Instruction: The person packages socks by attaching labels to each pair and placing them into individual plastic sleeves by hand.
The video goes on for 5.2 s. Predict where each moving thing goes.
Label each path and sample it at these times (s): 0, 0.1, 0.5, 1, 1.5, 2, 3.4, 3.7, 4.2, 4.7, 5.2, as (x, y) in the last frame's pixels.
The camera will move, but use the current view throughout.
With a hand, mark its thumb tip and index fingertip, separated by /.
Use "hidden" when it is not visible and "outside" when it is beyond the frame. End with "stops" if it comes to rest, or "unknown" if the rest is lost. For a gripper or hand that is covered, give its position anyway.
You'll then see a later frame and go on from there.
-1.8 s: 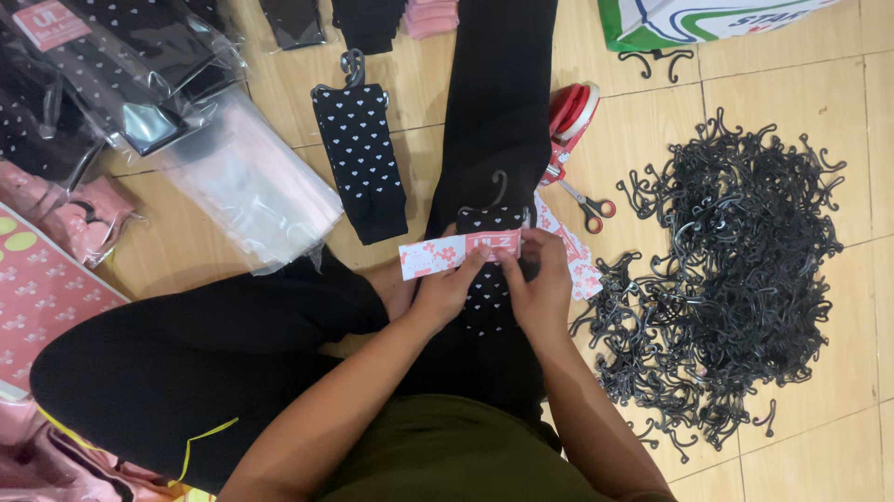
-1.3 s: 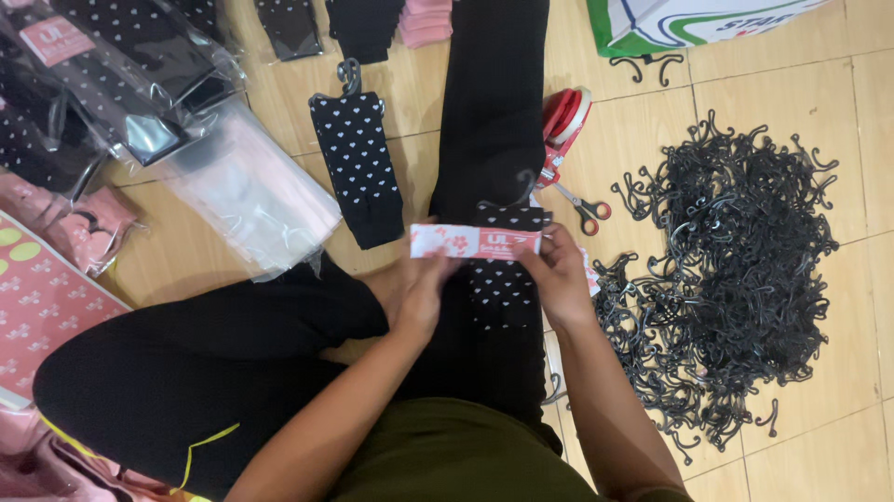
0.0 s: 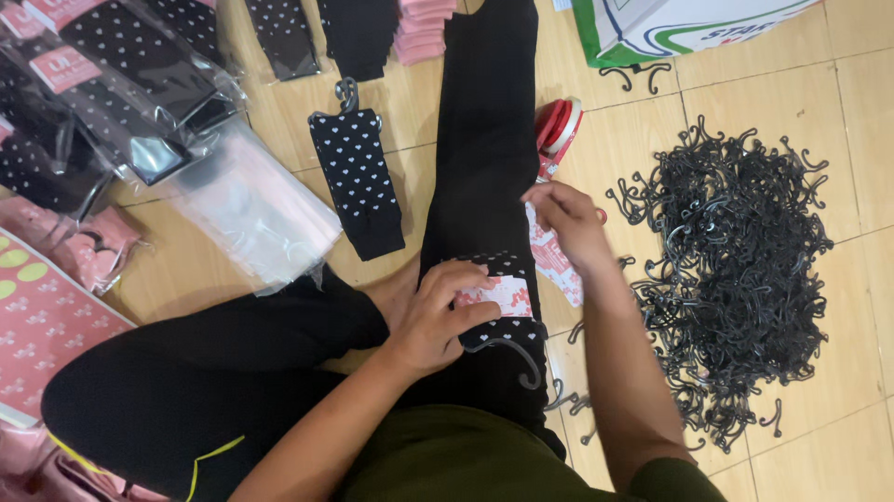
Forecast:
black heart-patterned socks on a hook: (500, 300) (499, 300) (492, 305) (512, 262) (495, 275) (449, 347) (405, 293) (430, 275) (444, 312) (436, 302) (470, 278)
pink and white paper label: (499, 296) (500, 297) (487, 294) (508, 228) (485, 253) (428, 327) (390, 262) (387, 226) (384, 251) (399, 242) (474, 264)
clear plastic sleeve: (254, 202) (254, 202) (254, 202) (263, 204) (280, 229) (261, 255) (348, 225) (377, 200) (394, 262) (425, 292) (470, 272)
left hand: (480, 311)/(500, 311) (480, 312)/(503, 315) (485, 353)/(458, 276) (253, 246)/(234, 250) (256, 234)/(236, 223) (234, 281)/(222, 271) (366, 244)/(329, 204) (411, 257)/(390, 223) (358, 255)/(388, 223) (422, 265)/(400, 238) (477, 301)/(458, 265)
right hand: (537, 195)/(526, 193) (527, 243)/(505, 216) (511, 313)/(503, 276) (523, 234)/(525, 227) (511, 253)/(526, 192) (447, 328)/(440, 269) (431, 331)/(437, 263) (465, 266)/(468, 235) (420, 321)/(430, 316) (518, 312)/(526, 275) (511, 188)/(501, 183)

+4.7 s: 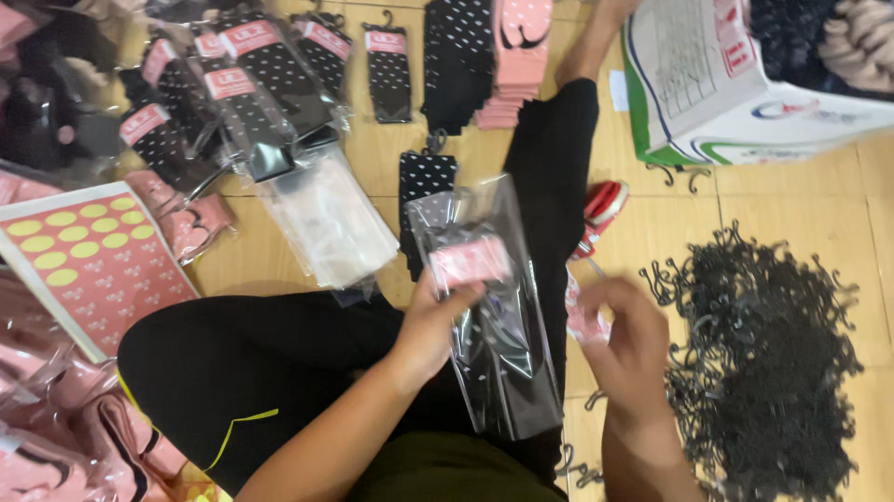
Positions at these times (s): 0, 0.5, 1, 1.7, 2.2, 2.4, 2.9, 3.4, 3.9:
black heart-patterned socks on a hook: (489, 321) (520, 305) (572, 276) (523, 333) (532, 339) (527, 341) (513, 331) (519, 324) (416, 208)
pink and white paper label: (468, 262) (529, 293) (599, 260) (520, 385) (538, 377) (545, 373) (546, 361) (547, 355) hidden
clear plastic sleeve: (485, 307) (523, 297) (570, 276) (525, 322) (533, 335) (528, 337) (514, 328) (519, 323) (419, 206)
left hand: (485, 285)/(469, 259) (522, 330)/(510, 295) (500, 307)/(499, 304) (535, 323)/(536, 303) (498, 280)/(512, 296) (507, 291)/(529, 300) (486, 294)/(512, 266) (491, 290)/(516, 258) (399, 229)/(408, 127)
right hand: (572, 332)/(582, 303) (576, 233)/(569, 226) (697, 202)/(680, 211) (579, 287)/(575, 270) (571, 287)/(570, 297) (556, 287)/(548, 299) (589, 248)/(588, 248) (578, 254)/(571, 248) (509, 277)/(516, 237)

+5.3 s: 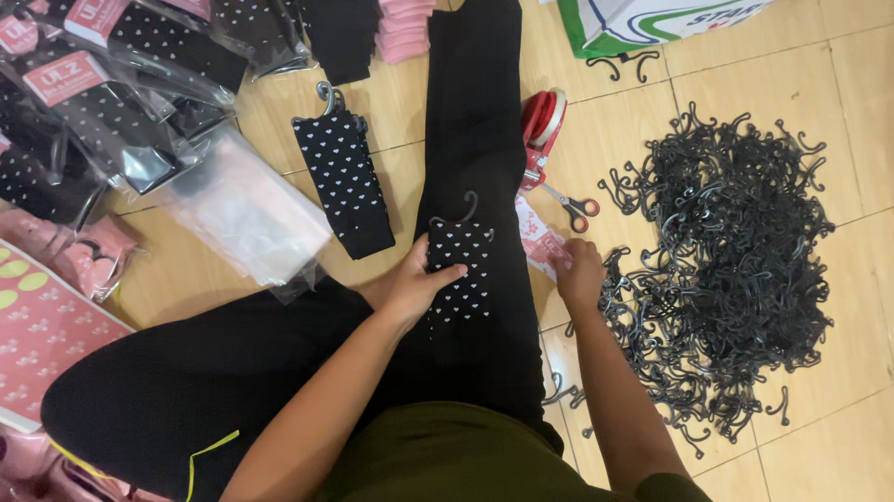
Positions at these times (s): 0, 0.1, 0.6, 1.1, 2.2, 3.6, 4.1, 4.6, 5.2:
black heart-patterned socks on a hook: (460, 283) (461, 283) (464, 287) (464, 288) (473, 281) (473, 278) (505, 256) (439, 302) (399, 297)
pink and white paper label: (542, 240) (544, 242) (463, 256) (457, 262) (468, 259) (466, 268) (498, 223) (417, 286) (381, 275)
clear plastic sleeve: (249, 206) (249, 206) (249, 206) (249, 206) (249, 206) (249, 206) (254, 206) (265, 227) (320, 206)
left hand: (466, 269)/(452, 233) (465, 267)/(453, 228) (470, 281)/(447, 245) (460, 258)/(437, 235) (467, 263)/(458, 236) (437, 310)/(417, 257) (251, 246)/(242, 251) (226, 221)/(204, 211) (331, 216)/(308, 201)
right hand: (554, 255)/(567, 247) (556, 257)/(566, 252) (488, 255)/(492, 229) (470, 260)/(491, 242) (472, 262)/(480, 241) (487, 279)/(475, 256) (513, 224)/(516, 219) (437, 284)/(425, 226) (397, 271)/(422, 194)

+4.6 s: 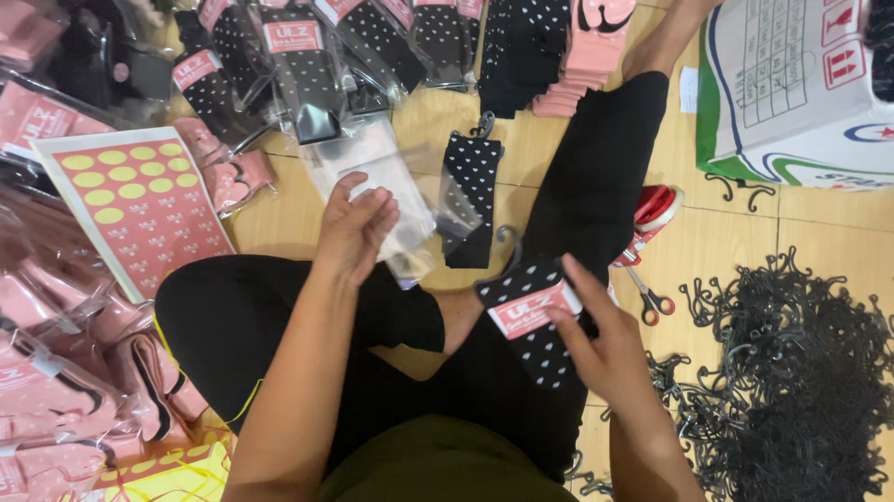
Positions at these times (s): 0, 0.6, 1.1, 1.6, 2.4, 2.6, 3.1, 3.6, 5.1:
black heart-patterned socks on a hook: (545, 332) (508, 314) (497, 274) (473, 271) (539, 306) (591, 256) (548, 329) (565, 341) (465, 188)
pink and white paper label: (535, 310) (503, 288) (485, 219) (468, 220) (555, 290) (633, 242) (543, 376) (581, 376) hidden
clear plastic sleeve: (405, 209) (474, 211) (487, 213) (479, 279) (546, 307) (595, 259) (559, 315) (572, 333) (472, 186)
left hand: (381, 193)/(364, 178) (485, 223)/(463, 202) (494, 254)/(488, 233) (468, 245)/(482, 253) (555, 312)/(543, 279) (527, 325)/(527, 298) (563, 313)/(561, 279) (540, 270)/(556, 289) (448, 202)/(462, 111)
right hand: (555, 315)/(568, 261) (522, 290)/(571, 233) (572, 329)/(549, 262) (507, 387)/(519, 398) (590, 227)/(579, 226) (743, 192)/(731, 197) (634, 293)/(648, 266) (627, 281)/(607, 291) (532, 231)/(538, 195)

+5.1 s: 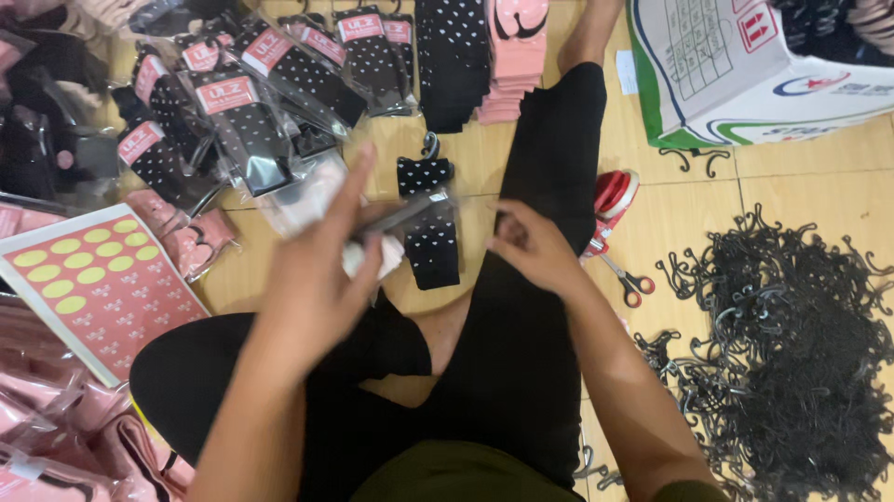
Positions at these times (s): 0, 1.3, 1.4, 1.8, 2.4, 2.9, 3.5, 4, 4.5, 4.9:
black heart-patterned socks on a hook: (408, 216) (374, 87) stops
black heart-patterned socks on a hook: (429, 230) (531, 322) (532, 323) (535, 325) (531, 333) (531, 331) (558, 319) (543, 326) stops
pink and white paper label: hidden (593, 307) (594, 309) (597, 313) (530, 303) (522, 304) (543, 296) (538, 308) (543, 318) (544, 327)
clear plastic sleeve: (411, 215) (374, 87) stops
left hand: (376, 240)/(366, 154) (546, 309)/(527, 279) (547, 307)/(530, 278) (548, 310)/(536, 279) (526, 334)/(513, 289) (524, 300)/(505, 284) (474, 291)/(458, 285) (534, 308)/(532, 289) (544, 336)/(544, 327) (520, 325)/(551, 340)
right hand: (486, 243)/(487, 207) (603, 321)/(615, 315) (600, 323)/(614, 321) (618, 316)/(620, 315) (548, 302)/(556, 283) (542, 309)/(562, 299) (570, 304)/(584, 282) (558, 303)/(562, 291) (602, 255)/(596, 256) (590, 263)/(576, 257)

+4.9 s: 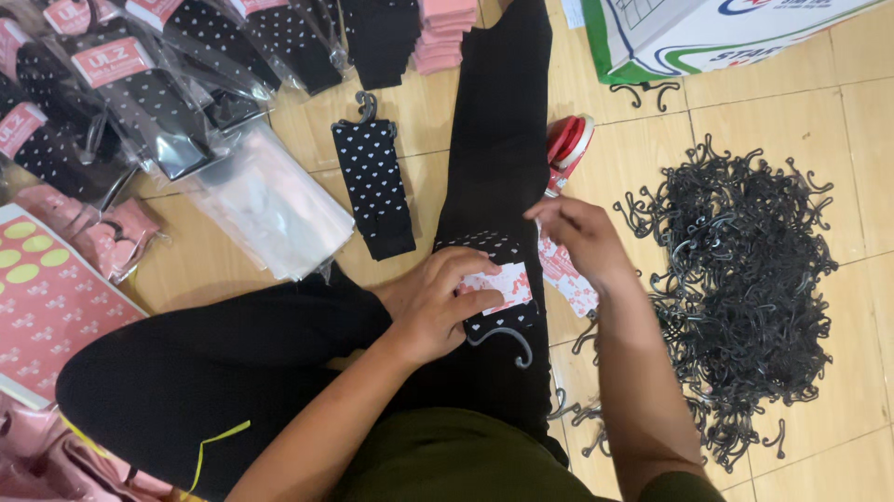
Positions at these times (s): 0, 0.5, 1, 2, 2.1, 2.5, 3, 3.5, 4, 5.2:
black heart-patterned socks on a hook: (496, 290) (491, 293) (521, 263) (427, 304) (432, 295) (422, 256) (388, 272) (448, 288) (465, 274) (485, 301)
pink and white paper label: (497, 287) (487, 280) (513, 228) (418, 280) (429, 267) (402, 208) (349, 210) (446, 267) (474, 292) (516, 330)
clear plastic sleeve: (272, 202) (272, 202) (277, 202) (386, 208) (417, 195) (402, 198) (380, 270) (451, 291) (467, 270) (484, 298)
left hand: (472, 288)/(505, 300) (473, 323)/(455, 263) (262, 241)/(249, 247) (370, 220)/(354, 208) (422, 242)/(387, 199) (410, 249)/(398, 225) (345, 229)/(361, 202) (456, 278)/(442, 251) (383, 231)/(420, 255) (452, 270)/(475, 238)
right hand: (542, 214)/(528, 209) (529, 321)/(501, 264) (530, 233)/(538, 227) (436, 281)/(468, 206) (445, 268)/(473, 204) (457, 294)/(467, 221) (418, 349)/(436, 362) (445, 252)/(459, 219) (533, 357)/(510, 355) (544, 198)/(538, 185)

